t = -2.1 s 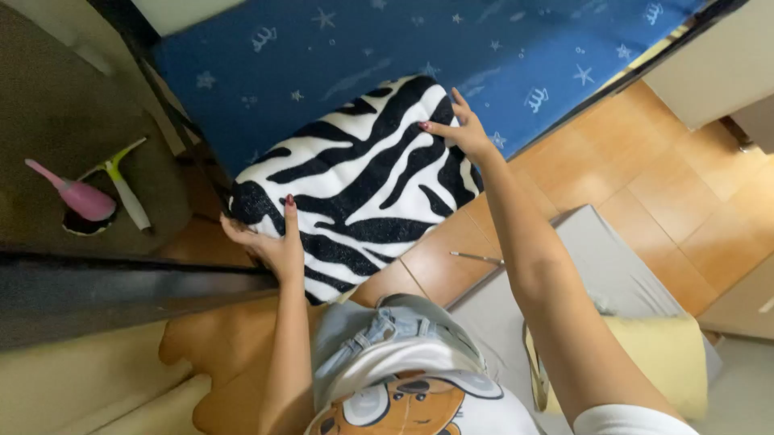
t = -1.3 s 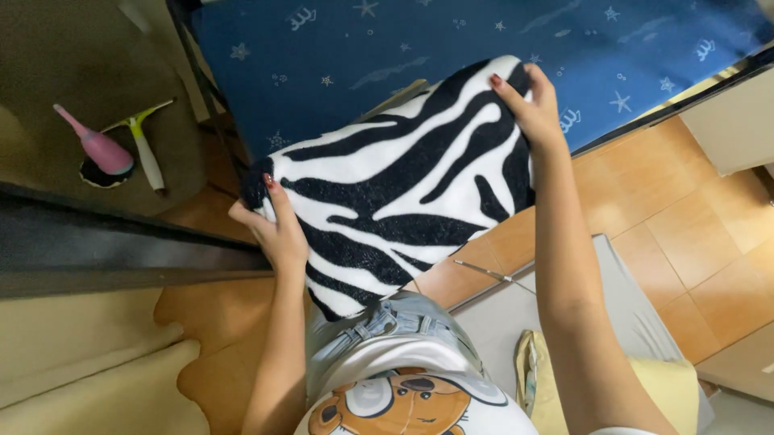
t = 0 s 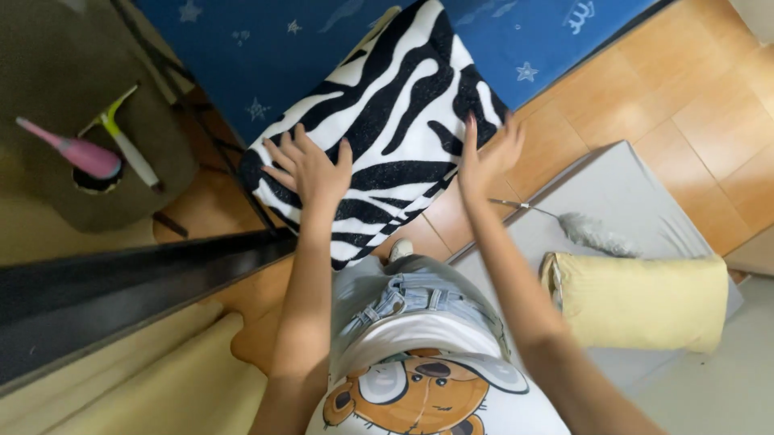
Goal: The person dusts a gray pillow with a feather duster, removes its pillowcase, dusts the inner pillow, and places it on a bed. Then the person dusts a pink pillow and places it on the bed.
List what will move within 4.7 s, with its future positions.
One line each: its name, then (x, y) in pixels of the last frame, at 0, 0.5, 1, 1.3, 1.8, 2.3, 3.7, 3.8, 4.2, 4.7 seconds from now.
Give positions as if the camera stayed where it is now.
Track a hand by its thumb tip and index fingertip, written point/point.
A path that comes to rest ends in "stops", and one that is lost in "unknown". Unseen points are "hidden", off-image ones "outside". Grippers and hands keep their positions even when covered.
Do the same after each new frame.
zebra-print folded blanket: (375, 135) (356, 148) (367, 142) (364, 130) (357, 153) (371, 135) (447, 251) (447, 251) hidden hidden
gray pillow: hidden hidden hidden hidden hidden hidden (456, 434) (456, 434) (450, 402) (467, 412)
left hand: (344, 145)/(295, 127) (340, 95)/(315, 109) (336, 88)/(310, 75) (391, 189)/(333, 143) (381, 231)/(319, 172) (393, 234)/(335, 160) (388, 402)/(436, 376) (386, 387)/(424, 363) (377, 348)/(384, 336) (410, 335)/(393, 326)
right hand: (467, 122)/(508, 114) (433, 155)/(438, 158) (456, 157)/(456, 152) (459, 89)/(494, 70) (374, 88)/(387, 45) (435, 156)/(461, 127) (379, 424)/(381, 433) (374, 414)/(375, 424) (383, 384)/(373, 407) (413, 386)/(405, 385)

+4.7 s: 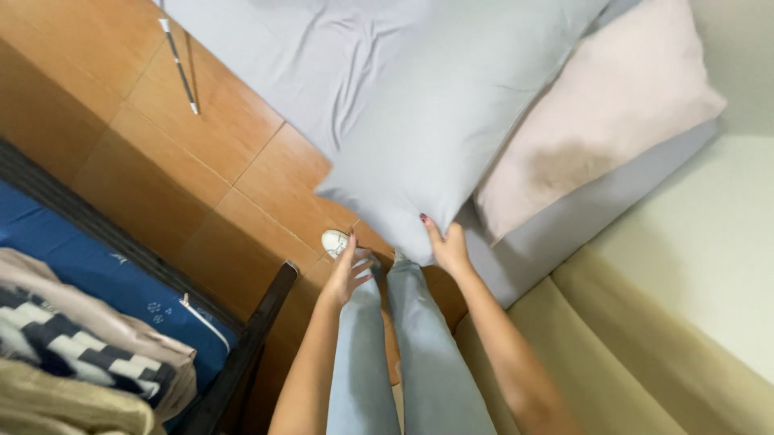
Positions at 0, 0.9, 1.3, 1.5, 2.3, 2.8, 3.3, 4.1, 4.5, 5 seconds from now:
gray pillow: (453, 115) (336, 72) (380, 76) (404, 71) (379, 67) (388, 85) (384, 73) (307, 339) (266, 357) (265, 337)
gray feather duster: (166, 27) (166, 27) (166, 27) (166, 27) outside (454, 11) outside (466, 112) (381, 175) outside
left hand: (355, 237)/(356, 242) (272, 151)/(268, 141) (228, 122)/(220, 121) (226, 93)/(198, 81) (285, 119)/(284, 120) (311, 157)/(288, 168) (312, 130)/(300, 128) (253, 434)/(251, 396) outside outside/(204, 407)
right hand: (425, 222)/(428, 224) (344, 161)/(378, 116) (348, 84)/(414, 59) (360, 71)/(427, 48) (365, 87)/(418, 69) (463, 108)/(472, 92) (496, 147)/(499, 129) (535, 260)/(526, 237) (515, 240)/(506, 232) (460, 308)/(439, 277)

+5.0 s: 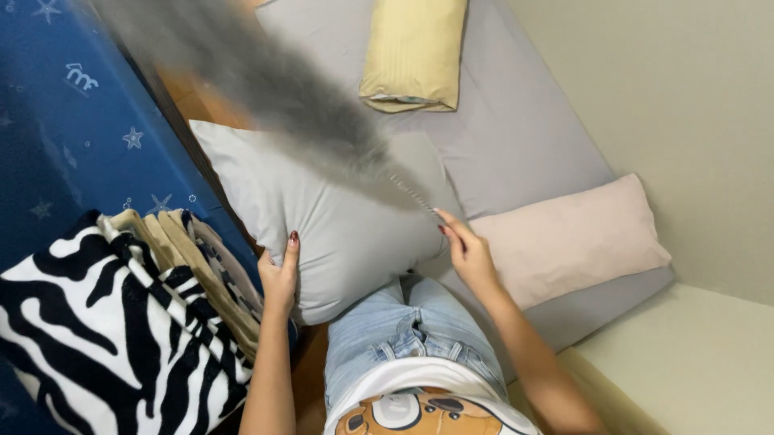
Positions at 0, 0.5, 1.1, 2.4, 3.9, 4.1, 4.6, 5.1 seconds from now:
gray pillow: (339, 217) (327, 207) (353, 240) (291, 158) (337, 234) (335, 237) (342, 237) (341, 231)
gray feather duster: (296, 103) (488, 173) (486, 148) (404, 123) (436, 110) (438, 155) (301, 113) (514, 163)
left hand: (295, 238)/(294, 234) (274, 252)/(274, 239) (261, 264)/(267, 253) (224, 202)/(241, 200) (242, 226)/(233, 215) (247, 231)/(236, 219) (268, 224)/(264, 221) (269, 239)/(262, 236)
right hand: (452, 225)/(446, 205) (501, 212)/(498, 216) (498, 219)/(504, 228) (453, 241)/(461, 245) (497, 202)/(500, 206) (503, 205)/(499, 191) (431, 206)/(423, 188) (553, 216)/(555, 208)

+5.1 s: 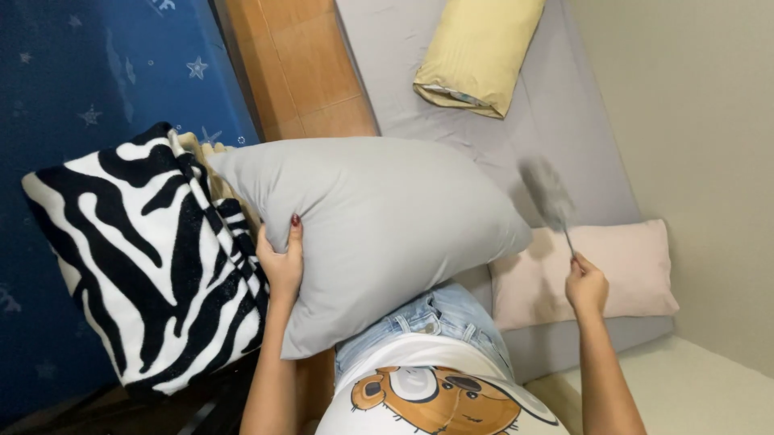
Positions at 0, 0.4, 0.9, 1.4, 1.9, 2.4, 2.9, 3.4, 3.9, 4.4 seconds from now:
gray pillow: (369, 230) (370, 225) (378, 228) (366, 231) (366, 236) (364, 233) (354, 264) (359, 245) (369, 237) (376, 239)
gray feather duster: (551, 201) (455, 221) (325, 215) (511, 174) (548, 263) (514, 226) (317, 160) (473, 189) (499, 213) (323, 194)
right hand: (574, 262)/(577, 254) (545, 307)/(537, 289) (497, 300)/(487, 278) (546, 286)/(545, 270) (565, 308)/(563, 301) (555, 309)/(551, 301) (468, 272)/(461, 251) (510, 269)/(509, 257) (531, 282)/(528, 271) (475, 278)/(468, 256)

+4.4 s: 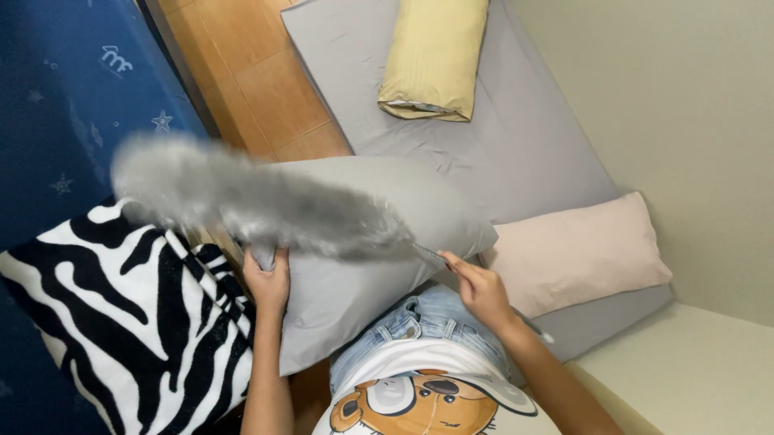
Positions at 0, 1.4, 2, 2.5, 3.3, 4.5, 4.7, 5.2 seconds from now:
gray pillow: (357, 248) (346, 240) (357, 228) (359, 226) (359, 243) (367, 237) stops
gray feather duster: (296, 213) (470, 220) (488, 212) (490, 231) (367, 118) (521, 240) (402, 128) (497, 232)
left hand: (281, 244)/(272, 243) (289, 291)/(292, 292) (291, 239)/(256, 263) (303, 247)/(253, 263) (315, 242)/(262, 221) (315, 245)/(271, 215) (318, 247)/(274, 216) (313, 247)/(268, 217)
right hand: (457, 269)/(446, 248) (450, 231)/(449, 228) (459, 228)/(456, 227) (473, 233)/(470, 233) (489, 261)/(478, 232) (536, 267)/(535, 261) (478, 236)/(473, 218) (516, 254)/(512, 244)

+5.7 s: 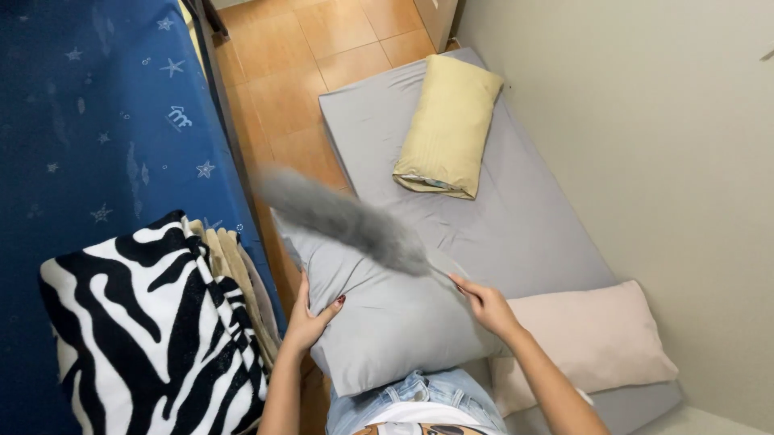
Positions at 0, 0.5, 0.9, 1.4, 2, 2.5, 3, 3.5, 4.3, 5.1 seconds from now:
gray pillow: (393, 304) (388, 300) (389, 294) (389, 298) (390, 291) (401, 292) (385, 298) (390, 287) (390, 279) (519, 136)
gray feather duster: (365, 234) (430, 197) (452, 255) (371, 198) (490, 258) (516, 321) (377, 216) (551, 330) (495, 256) (678, 63)
left hand: (342, 301)/(306, 269) (337, 301)/(299, 268) (338, 296)/(303, 263) (342, 293)/(306, 260) (338, 290)/(300, 256) (339, 290)/(306, 257) (339, 290)/(298, 257) (343, 287)/(298, 256) (358, 290)/(304, 267) (388, 307)/(387, 281)
right hand: (465, 289)/(454, 271) (482, 276)/(477, 258) (513, 326)/(506, 313) (480, 307)/(470, 286) (518, 323)/(517, 309) (528, 326)/(529, 326) (497, 331)/(488, 308) (546, 374)/(543, 365) (484, 279)/(487, 299) (623, 110)/(612, 156)

